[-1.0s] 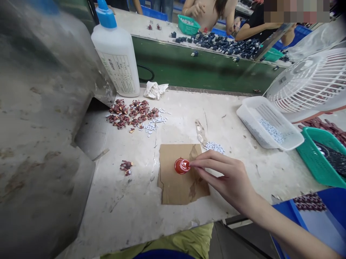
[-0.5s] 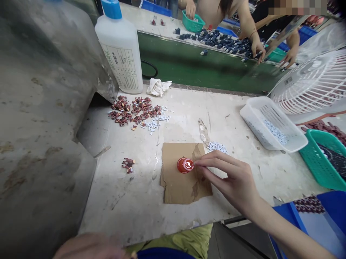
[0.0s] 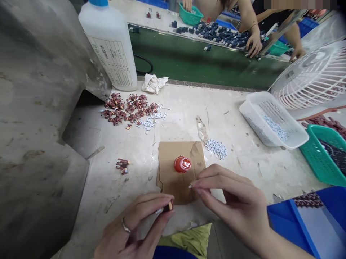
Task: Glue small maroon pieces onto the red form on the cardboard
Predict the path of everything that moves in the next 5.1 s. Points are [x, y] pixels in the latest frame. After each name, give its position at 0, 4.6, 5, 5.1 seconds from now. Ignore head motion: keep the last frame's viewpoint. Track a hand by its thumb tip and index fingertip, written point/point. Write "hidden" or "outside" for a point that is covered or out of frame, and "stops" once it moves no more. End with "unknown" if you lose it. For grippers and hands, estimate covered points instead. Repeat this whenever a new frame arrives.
small maroon figure piece: [168, 207] hidden [172, 200] [170, 197]
tiny white plastic part: hidden hidden [202, 166] [193, 162]
right hand: [199, 191]/[193, 192] [229, 172]/[221, 171] [209, 168]/[205, 169] [202, 166]/[194, 166]

